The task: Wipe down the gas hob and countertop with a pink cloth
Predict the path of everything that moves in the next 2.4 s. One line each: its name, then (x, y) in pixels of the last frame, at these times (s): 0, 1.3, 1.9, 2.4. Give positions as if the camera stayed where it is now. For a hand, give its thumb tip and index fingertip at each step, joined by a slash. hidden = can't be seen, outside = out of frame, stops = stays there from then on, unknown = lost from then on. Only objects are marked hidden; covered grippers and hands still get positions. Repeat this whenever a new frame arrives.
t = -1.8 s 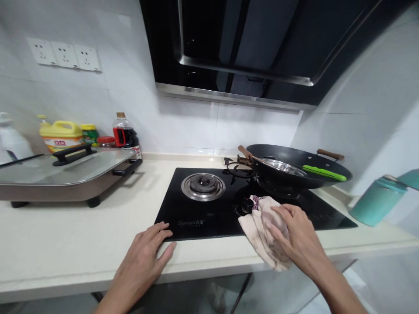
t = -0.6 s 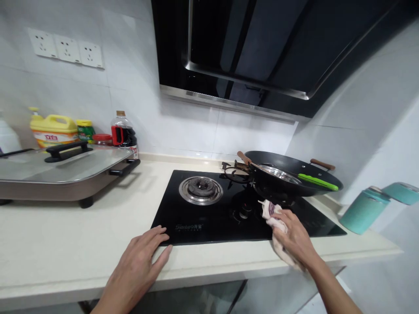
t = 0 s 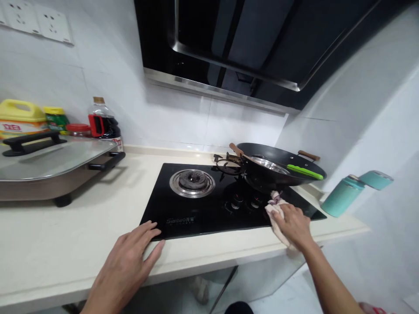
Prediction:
pink cloth with purple band: (278, 220) (174, 251) (175, 254) (211, 244)
left hand: (162, 243)/(161, 231) (186, 260)/(186, 226) (185, 265)/(187, 229) (228, 252)/(216, 208)
right hand: (275, 211)/(278, 212) (240, 239)/(234, 226) (286, 270)/(284, 274) (254, 236)/(249, 234)

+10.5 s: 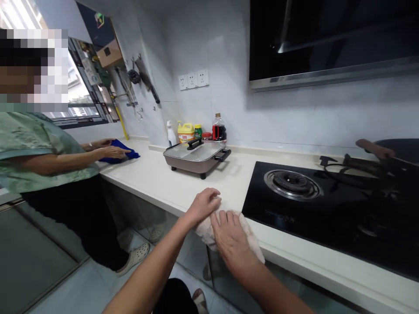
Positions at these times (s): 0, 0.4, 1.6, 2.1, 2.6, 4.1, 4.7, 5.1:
pink cloth with purple band: (229, 234) (256, 249) hidden hidden (255, 248) (323, 274) (297, 265) outside
left hand: (219, 200)/(220, 197) (218, 198)/(218, 197) (218, 199)/(219, 197) (218, 198)/(219, 197) (218, 200)/(219, 197) (220, 198)/(218, 197) (221, 199)/(217, 196) (229, 202)/(226, 199)
right hand: (220, 227)/(215, 215) (258, 252)/(251, 239) unknown

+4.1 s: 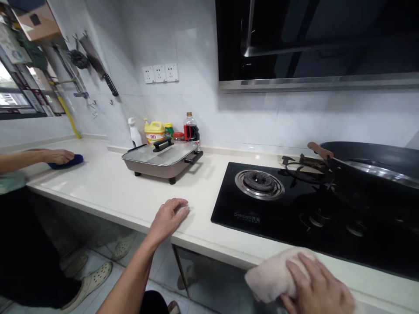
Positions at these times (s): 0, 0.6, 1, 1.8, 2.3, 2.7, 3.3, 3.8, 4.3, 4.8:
pink cloth with purple band: (285, 274) (263, 270) (384, 311) (311, 283) outside outside (375, 274) (385, 275) (357, 277) (322, 267)
left hand: (188, 208)/(188, 206) (190, 209)/(187, 205) (198, 212)/(196, 208) (244, 236)/(246, 219) stops
right hand: (282, 281)/(277, 260) (267, 275)/(265, 259) (273, 281)/(272, 261) (318, 288)/(324, 264) outside outside (388, 250)/(410, 235) (382, 312)/(367, 264) outside/(339, 268) (299, 256)/(305, 251)

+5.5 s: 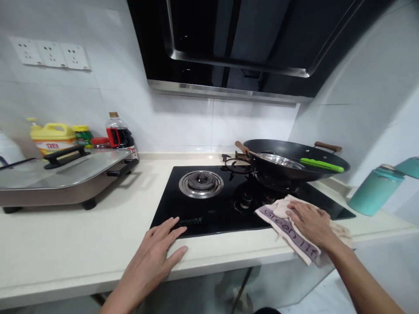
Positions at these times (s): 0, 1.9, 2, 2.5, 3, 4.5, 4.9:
pink cloth with purple band: (298, 227) (291, 206) (291, 206) (263, 195) (258, 200) (303, 223) (310, 223)
right hand: (290, 212)/(286, 209) (258, 186)/(260, 192) (257, 189)/(258, 196) (255, 202)/(258, 211) (258, 219)/(252, 214) (290, 211)/(290, 203) (286, 212)/(284, 206)

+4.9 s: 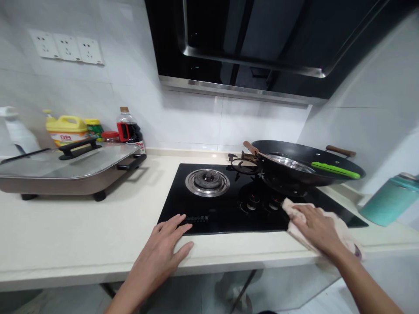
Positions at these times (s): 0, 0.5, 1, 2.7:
pink cloth with purple band: (319, 229) (245, 239) (211, 225) (195, 238)
left hand: (190, 243)/(192, 226) (187, 246)/(190, 228) (182, 235)/(173, 207) (184, 245)/(186, 225)
right hand: (294, 215)/(292, 208) (216, 229)/(215, 223) (171, 226)/(173, 215) (226, 238)/(219, 227)

